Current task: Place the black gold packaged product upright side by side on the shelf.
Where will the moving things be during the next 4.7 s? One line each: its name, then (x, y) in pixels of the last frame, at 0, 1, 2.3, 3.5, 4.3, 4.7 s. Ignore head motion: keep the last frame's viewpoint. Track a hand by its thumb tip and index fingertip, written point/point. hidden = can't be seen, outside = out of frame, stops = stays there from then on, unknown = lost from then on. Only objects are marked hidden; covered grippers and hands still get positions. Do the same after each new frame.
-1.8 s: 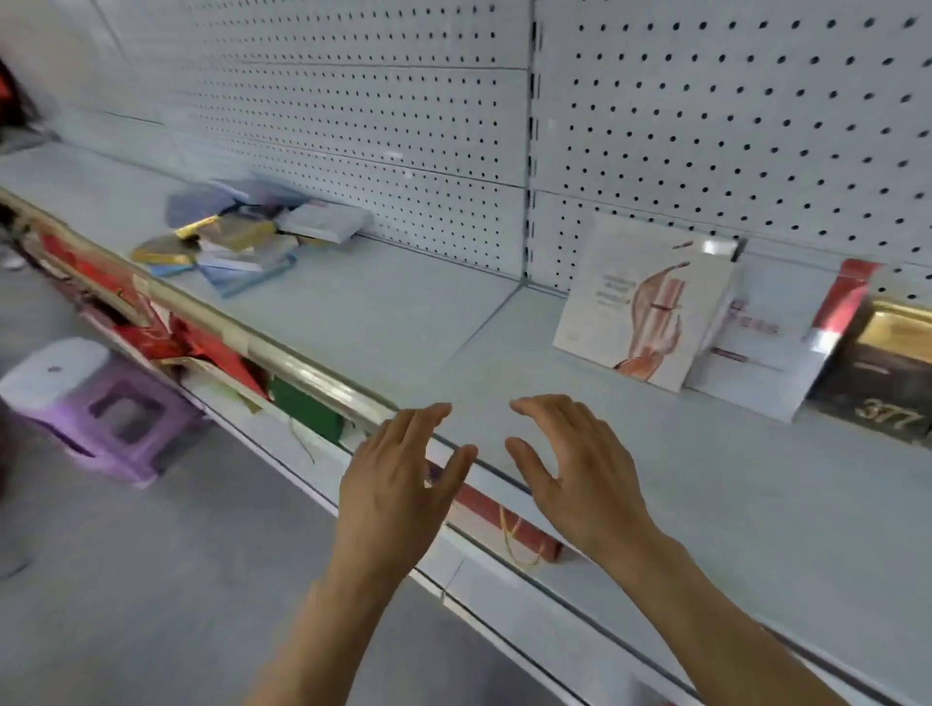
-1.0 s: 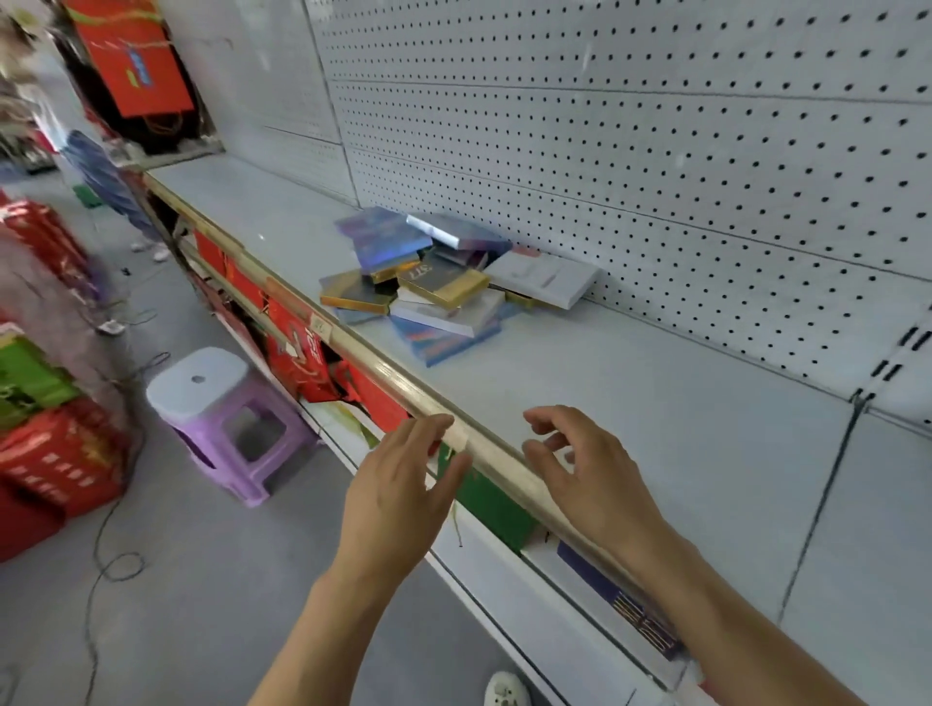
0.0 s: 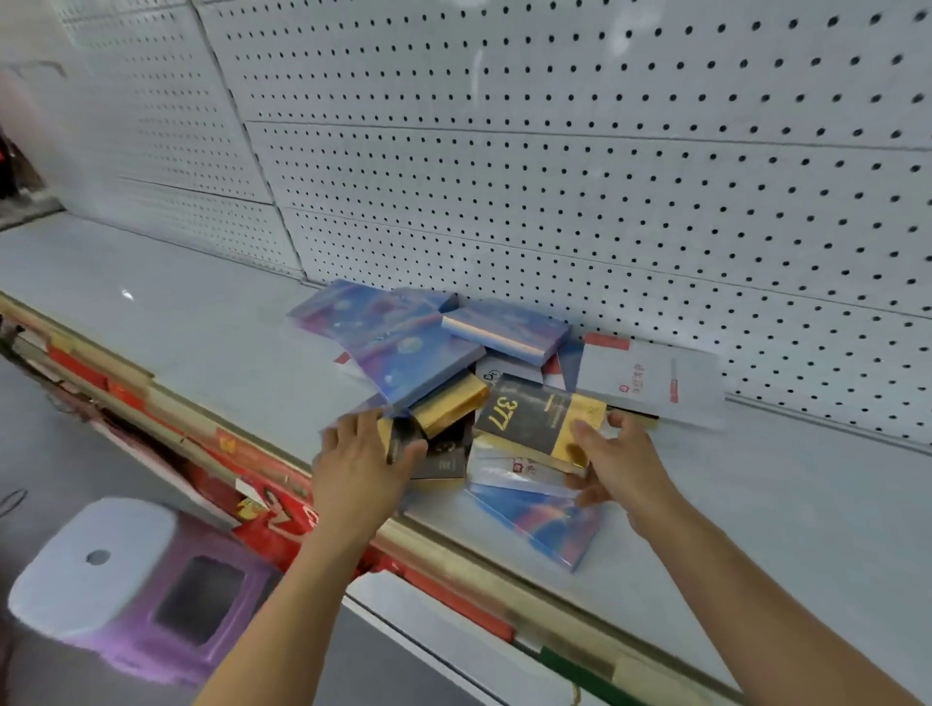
black and gold 377 box: (539, 424) (654, 499) hidden hidden hidden hidden
black and gold 377 box: (430, 448) (463, 489) outside outside outside outside
left hand: (419, 438)/(379, 415) (447, 480)/(426, 472) outside unknown
right hand: (572, 420)/(594, 413) (721, 510)/(726, 493) unknown

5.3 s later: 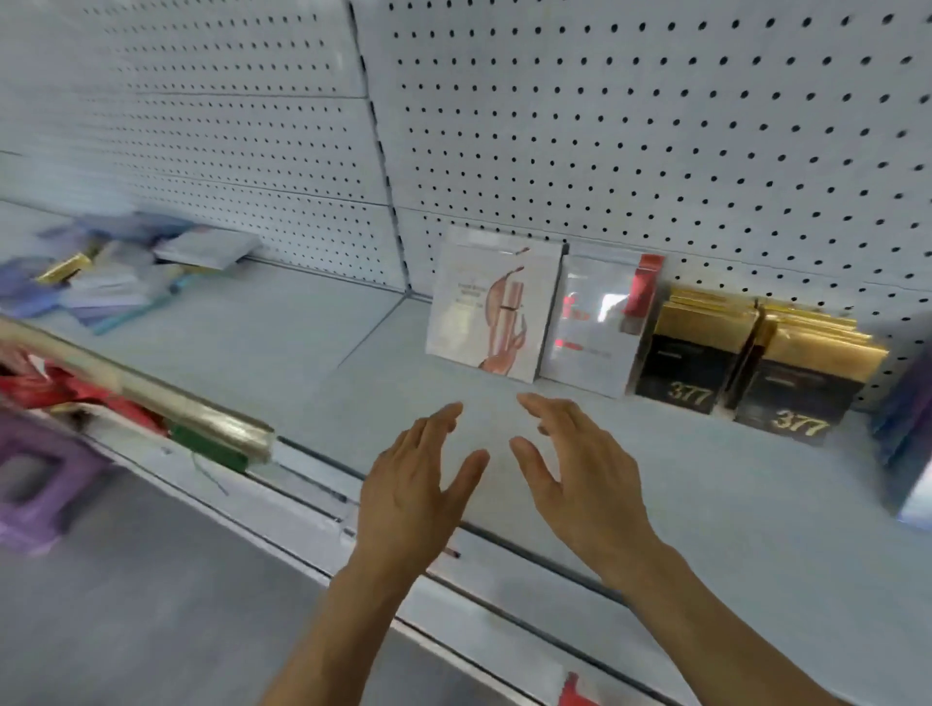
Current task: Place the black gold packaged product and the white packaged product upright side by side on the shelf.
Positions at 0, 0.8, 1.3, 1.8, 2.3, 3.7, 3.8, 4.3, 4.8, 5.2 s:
black and gold 377 box: (67, 268) (67, 268) (67, 268) (65, 259) (108, 268) (167, 364) (195, 379) (336, 360) (439, 324) (474, 319)
white box with red corner: (124, 259) (124, 259) (124, 259) (120, 264) (136, 270) (183, 393) (202, 411) (390, 409) (551, 363) (592, 346)
left hand: (487, 451)/(459, 399) outside/(15, 414) (10, 322)/(11, 305) (42, 262)/(25, 250) (83, 253)/(50, 252) (106, 348)/(144, 345) (140, 361)/(168, 356) (300, 353)/(313, 340) (414, 322)/(418, 305) (448, 329)/(453, 291)
right hand: (510, 440)/(516, 402) (78, 425)/(78, 400) (62, 307)/(64, 294) (87, 258)/(124, 253) (74, 259)/(146, 262) (165, 384)/(202, 392) (191, 407)/(221, 415) (393, 419)/(420, 426) (555, 397)/(581, 384) (605, 372)/(621, 357)

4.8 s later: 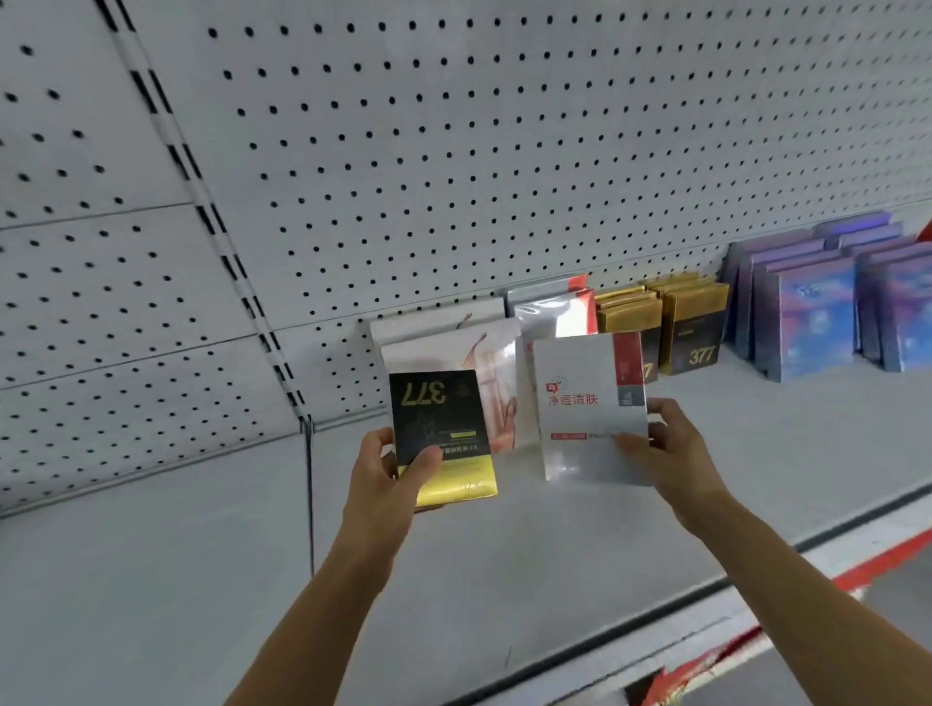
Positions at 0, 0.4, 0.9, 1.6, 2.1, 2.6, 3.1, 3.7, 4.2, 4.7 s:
black and gold 377 box: (443, 437) (480, 409) (600, 421) (643, 368) (646, 357) stops
white box with red corner: (590, 408) (577, 374) (573, 359) stops
left hand: (437, 452)/(412, 430) (483, 436)/(452, 393) (604, 390)/(580, 374) (619, 375)/(586, 317) (639, 400)/(598, 347) (571, 623)/(490, 567) outside outside outside outside
right hand: (618, 436)/(625, 410) (605, 390)/(603, 370) (641, 362)/(627, 341) (673, 350)/(660, 341) (674, 371)/(671, 332) (586, 602)/(555, 536) outside outside outside outside

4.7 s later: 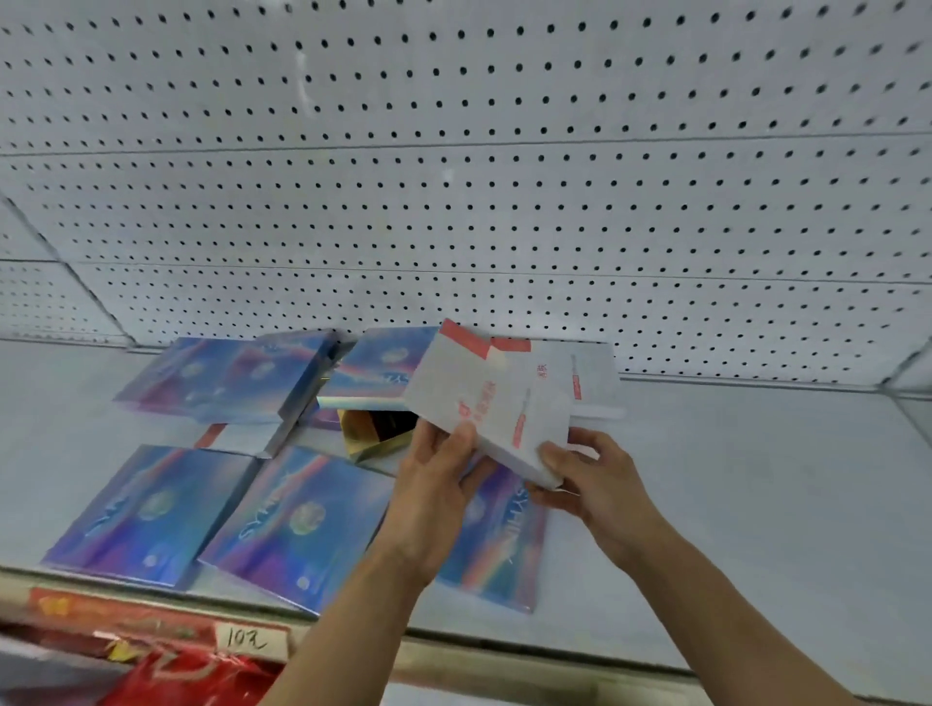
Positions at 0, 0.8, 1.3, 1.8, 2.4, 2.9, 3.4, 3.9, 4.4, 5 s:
white box with red corner: (491, 400) (468, 459) (686, 500) outside outside outside outside outside outside outside
white box with red corner: (571, 376) (579, 384) (833, 504) outside outside outside outside outside stops
left hand: (472, 427)/(470, 402) (434, 419)/(431, 409) (724, 455)/(690, 436) outside outside outside outside outside outside outside
right hand: (542, 447)/(554, 434) (617, 444)/(604, 433) outside/(880, 582) outside outside outside outside outside outside outside

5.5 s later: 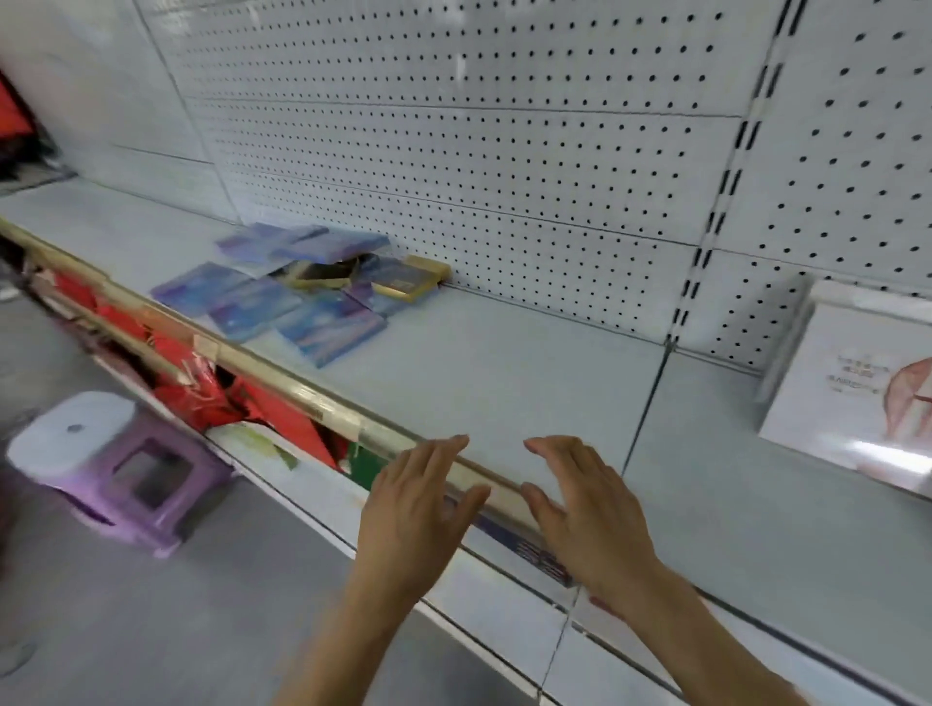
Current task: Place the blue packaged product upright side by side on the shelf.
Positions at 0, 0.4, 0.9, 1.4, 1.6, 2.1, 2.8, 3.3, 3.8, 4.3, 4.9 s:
blue holographic box: (252, 307) (252, 307) (252, 307) (252, 307) (259, 311) (232, 283) (262, 295) (434, 419) (719, 569) outside outside
blue holographic box: (331, 326) (331, 326) (331, 326) (331, 326) (325, 328) (321, 322) (342, 333) (560, 525) outside outside outside
left hand: (488, 486)/(470, 438) (273, 410)/(276, 382) (241, 328)/(237, 314) (248, 309)/(229, 299) (254, 302)/(232, 303) (215, 268)/(234, 272) (267, 272)/(274, 274) (443, 377)/(446, 382) (734, 502)/(727, 498) outside outside
right hand: (525, 487)/(524, 447) (340, 402)/(349, 374) (329, 328)/(341, 321) (339, 321)/(369, 326) (334, 318)/(339, 329) (306, 312)/(331, 313) (333, 333)/(343, 343) (597, 534)/(611, 549) outside unknown

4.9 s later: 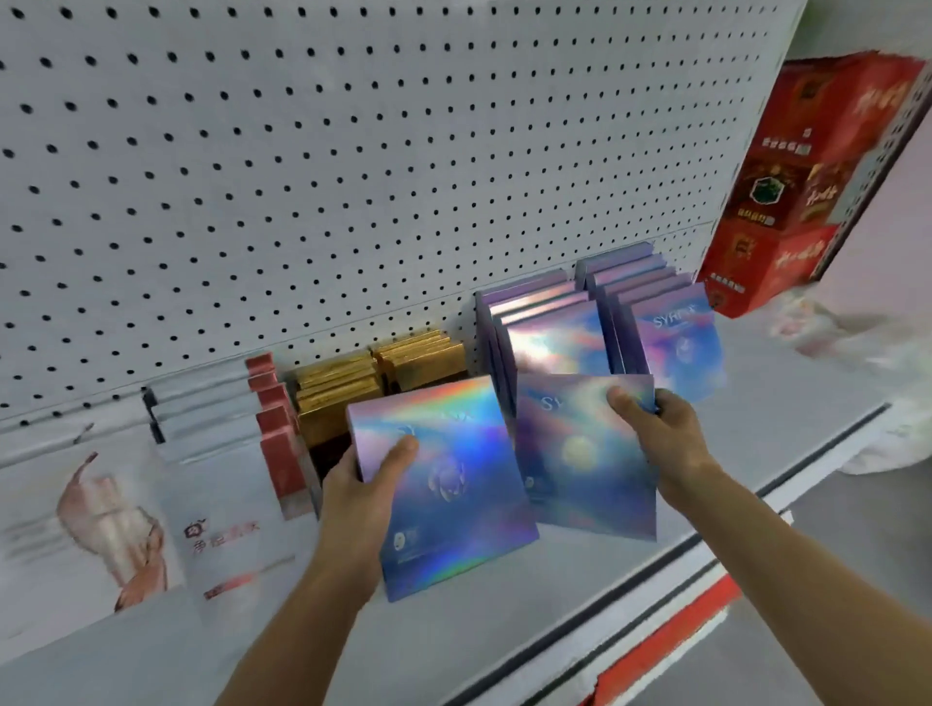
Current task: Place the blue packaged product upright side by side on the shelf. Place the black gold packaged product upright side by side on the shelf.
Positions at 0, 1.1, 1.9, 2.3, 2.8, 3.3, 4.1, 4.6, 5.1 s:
blue holographic box: (443, 485) (593, 415) (707, 350) (695, 352) (721, 350) hidden hidden hidden hidden
blue holographic box: (585, 454) (590, 385) (576, 389) (579, 386) (582, 386) (582, 386) hidden hidden hidden
left hand: (411, 439)/(410, 438) (535, 399)/(513, 401) (599, 412)/(523, 368) (600, 406)/(525, 368) (600, 443)/(540, 403) outside unknown
right hand: (610, 388)/(614, 404) (587, 336)/(599, 299) (710, 337)/(710, 309) (699, 346)/(714, 311) (641, 424)/(624, 382) outside unknown

